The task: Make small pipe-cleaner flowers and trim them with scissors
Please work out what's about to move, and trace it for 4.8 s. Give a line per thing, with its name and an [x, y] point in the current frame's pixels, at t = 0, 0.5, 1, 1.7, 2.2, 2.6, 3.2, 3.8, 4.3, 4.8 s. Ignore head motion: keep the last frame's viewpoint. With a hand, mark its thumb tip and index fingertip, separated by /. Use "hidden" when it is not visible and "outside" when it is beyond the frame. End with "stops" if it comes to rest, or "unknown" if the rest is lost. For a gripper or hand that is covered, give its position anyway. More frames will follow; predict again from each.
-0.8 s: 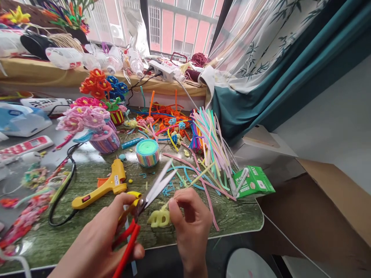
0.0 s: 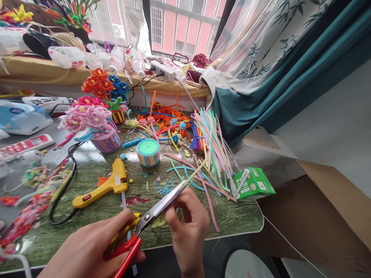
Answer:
scissors with red and yellow handles: [144, 221] [142, 215] [140, 210] [149, 210] [149, 211] [150, 211] [149, 208] [152, 210] [151, 211] [150, 213]

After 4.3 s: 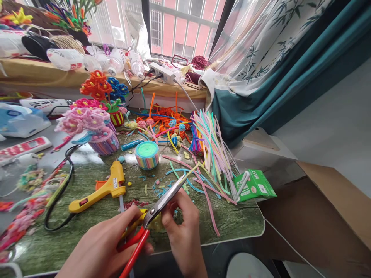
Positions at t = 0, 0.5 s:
left hand: [156, 222]/[148, 217] [149, 242]/[135, 234]

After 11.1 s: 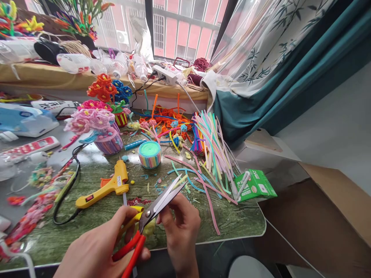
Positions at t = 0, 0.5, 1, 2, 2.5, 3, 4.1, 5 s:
pale yellow pipe-cleaner flower: [151, 226] [149, 225] [148, 224] [152, 223] [151, 221] [148, 217] [151, 218] [152, 218]
right hand: [159, 202]/[156, 217] [158, 204]/[155, 218] [156, 203]/[153, 217] [164, 202]/[159, 218] [163, 198]/[157, 214] [163, 192]/[158, 206] [160, 197]/[154, 210] [161, 196]/[156, 209]

